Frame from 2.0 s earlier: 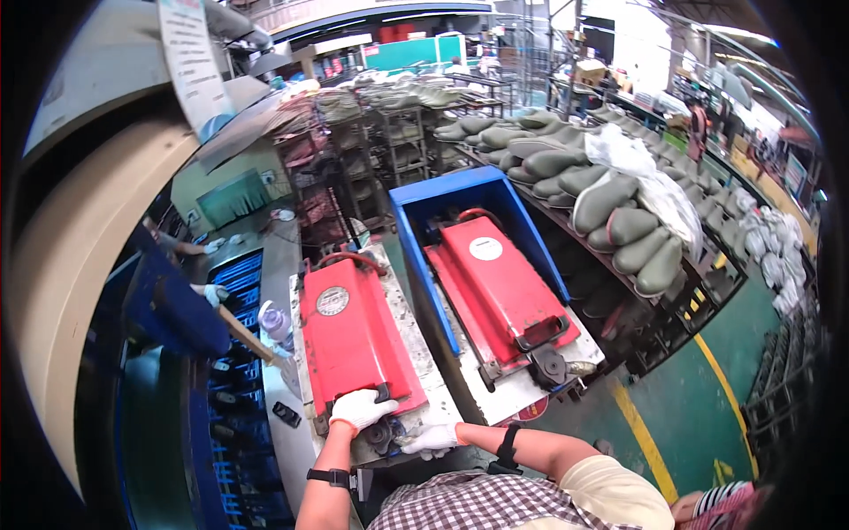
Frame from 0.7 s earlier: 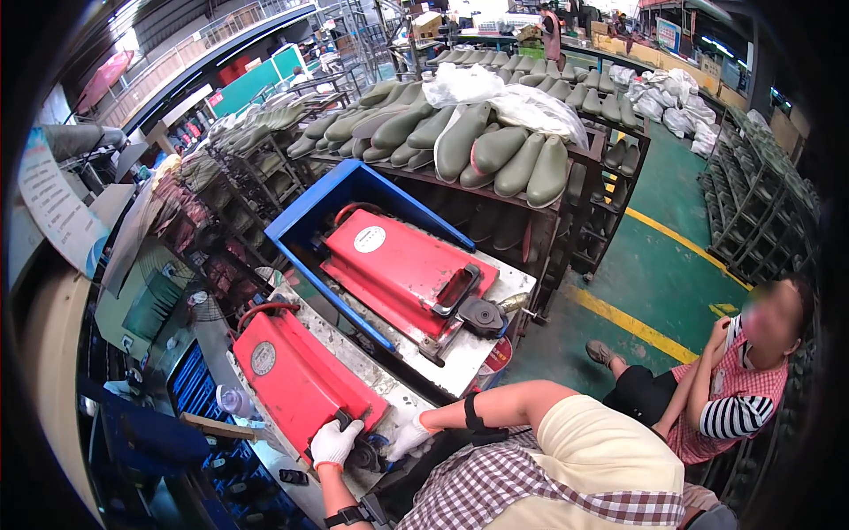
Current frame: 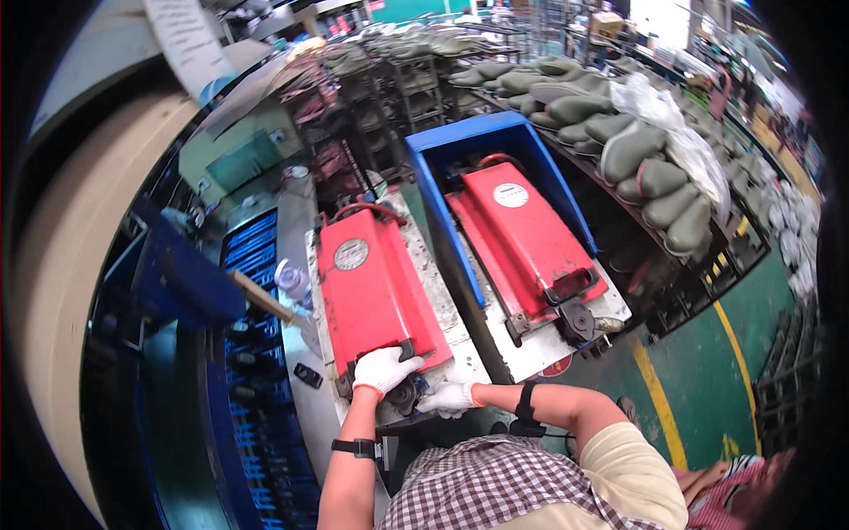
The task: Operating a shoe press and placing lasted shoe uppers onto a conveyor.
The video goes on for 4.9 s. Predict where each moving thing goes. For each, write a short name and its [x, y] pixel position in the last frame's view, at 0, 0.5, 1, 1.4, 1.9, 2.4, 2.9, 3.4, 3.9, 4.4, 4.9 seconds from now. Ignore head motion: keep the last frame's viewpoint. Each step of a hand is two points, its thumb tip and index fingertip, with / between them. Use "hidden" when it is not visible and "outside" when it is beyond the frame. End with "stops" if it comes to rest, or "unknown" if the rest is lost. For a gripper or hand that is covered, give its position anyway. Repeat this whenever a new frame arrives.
red press lid with grey round label: [371, 291] [367, 298] [349, 293] [341, 242] [324, 262] stops
press latch with brass handle: [406, 394] [413, 399] [397, 409] stops
black shoe on a last: hidden hidden hidden [343, 328] [277, 372] [269, 431] [250, 416] stops
left hand: [423, 361]/[399, 365] [425, 361]/[405, 364] [392, 330]/[372, 330] [325, 254]/[299, 214] [331, 395]/[349, 382] [286, 436]/[284, 438] [265, 428]/[268, 442] [382, 473]/[353, 468] [374, 480]/[351, 464] [336, 437]/[337, 431] [347, 437]/[349, 424]
right hand: [417, 408]/[433, 413] [402, 420]/[413, 437] [403, 410]/[413, 415] [366, 340]/[369, 298] [355, 386]/[348, 355] [408, 382]/[400, 372] [407, 383]/[399, 378] [402, 385]/[401, 382] [393, 382]/[397, 379] [399, 379]/[401, 377] [526, 447]/[535, 461]

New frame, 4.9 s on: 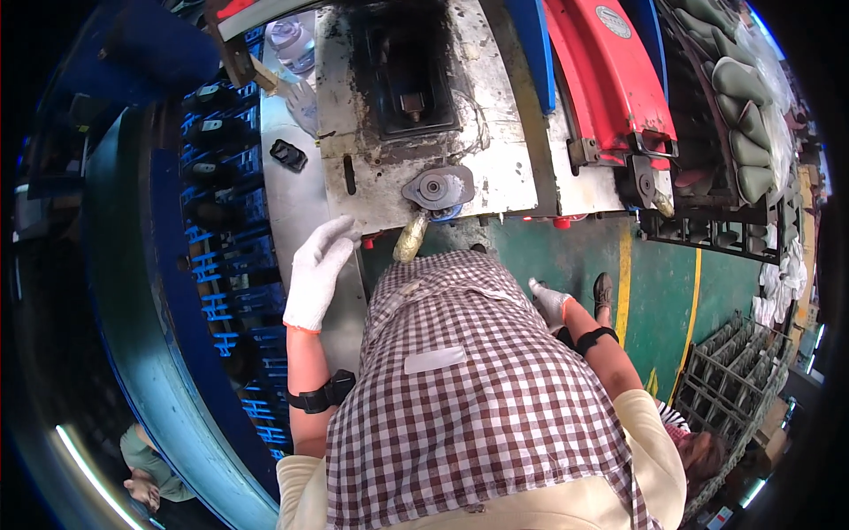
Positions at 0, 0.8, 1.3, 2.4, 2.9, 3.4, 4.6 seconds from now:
red press lid with grey round label: [245, 13] [245, 13] [245, 13] [245, 13] [245, 13] [245, 13] [398, 37]
black shoe on a last: [243, 360] hidden hidden [245, 355] [263, 323] [371, 77] hidden
left hand: [346, 241]/[348, 221] [531, 422]/[566, 422] [457, 487]/[473, 465] [219, 358]/[229, 345] [254, 342]/[266, 325] [294, 152]/[268, 122] [443, 94]/[415, 100]
right hand: [523, 290]/[523, 308] [660, 508]/[647, 477] [633, 505]/[624, 475] [610, 257]/[614, 246] [449, 225]/[433, 199] [376, 86]/[404, 52] [461, 246]/[457, 241]

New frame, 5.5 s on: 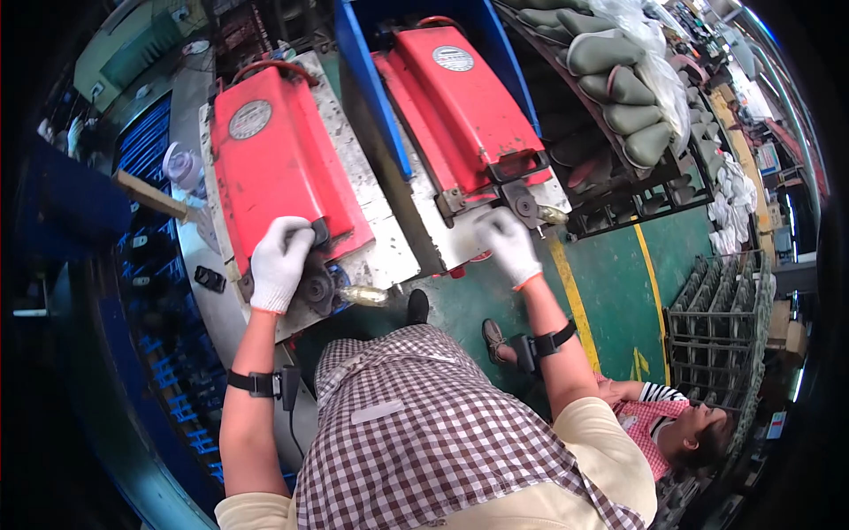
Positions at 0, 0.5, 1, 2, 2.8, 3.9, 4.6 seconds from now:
red press lid with grey round label: [276, 166] [293, 188] stops
red press lid with white round label: [462, 109] [462, 109] [497, 73] [481, 34] stops
black shoe on a last: hidden hidden [484, 173] [315, 274] [208, 339] [173, 358] [165, 346]
left hand: [306, 232]/[304, 222] [470, 212]/[488, 188] [555, 91]/[563, 49] [275, 262]/[251, 217] [183, 339]/[213, 302] [165, 347]/[166, 355] [259, 377]/[234, 384]
right hand: [480, 228]/[481, 228] [511, 250]/[520, 252] [485, 170]/[497, 150] [419, 258]/[383, 256] [262, 275]/[246, 321] [354, 292]/[336, 275] [354, 283]/[336, 268]

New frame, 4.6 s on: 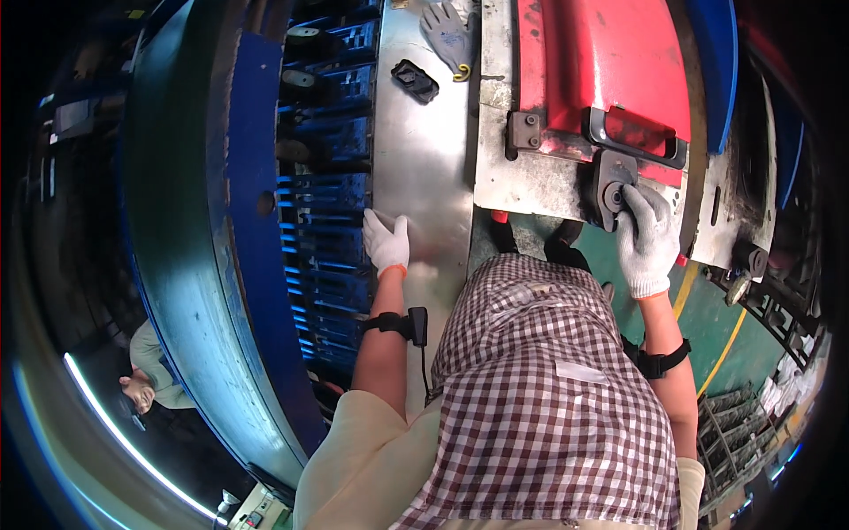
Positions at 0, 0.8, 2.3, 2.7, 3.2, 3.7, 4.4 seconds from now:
black mobile phone: [415, 81] [415, 81] [415, 81] [415, 81] [417, 69] [455, 35] [467, 65]
right hand: [627, 214]/[627, 188] [634, 192]/[638, 195] unknown

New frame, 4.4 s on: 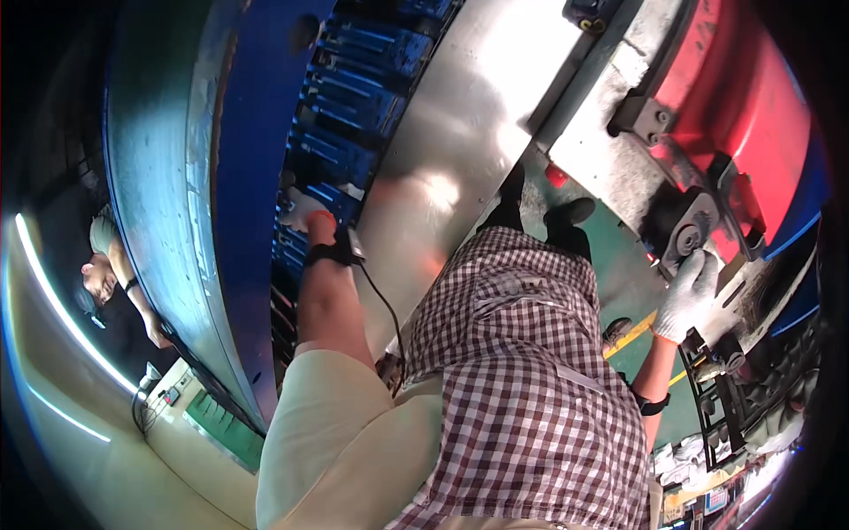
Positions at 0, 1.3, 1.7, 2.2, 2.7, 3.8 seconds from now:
black shoe on a last: [292, 199] [766, 275] [791, 237] [789, 236] [785, 250] hidden
left hand: [288, 187]/[287, 213] [752, 301]/[784, 219] unknown
right hand: [698, 252]/[694, 253] [745, 321]/[761, 281] [778, 248]/[796, 247] [772, 254]/[792, 247] [776, 261]/[795, 264] [715, 367]/[716, 352]

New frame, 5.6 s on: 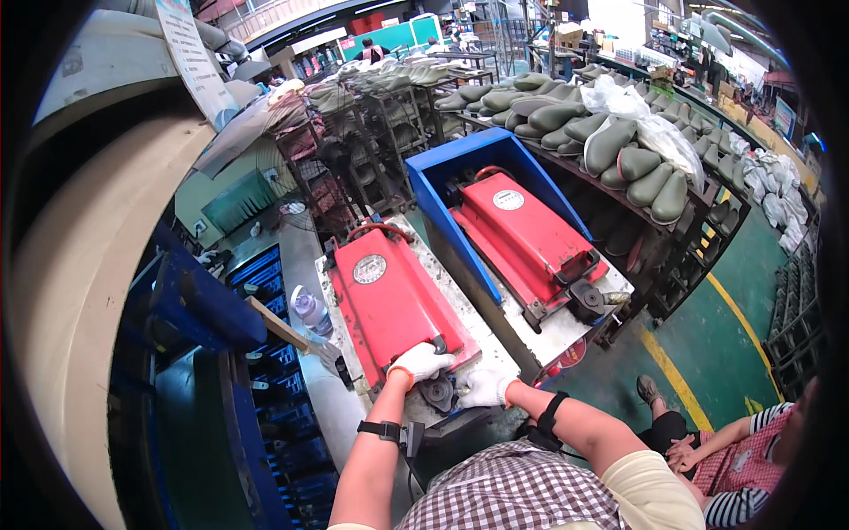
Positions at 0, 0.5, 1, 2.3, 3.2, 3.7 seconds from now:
right hand: [459, 405]/[460, 392] [461, 405]/[461, 392] [459, 405]/[460, 392] [461, 403]/[461, 391] [456, 403]/[463, 399] [450, 404]/[464, 416]

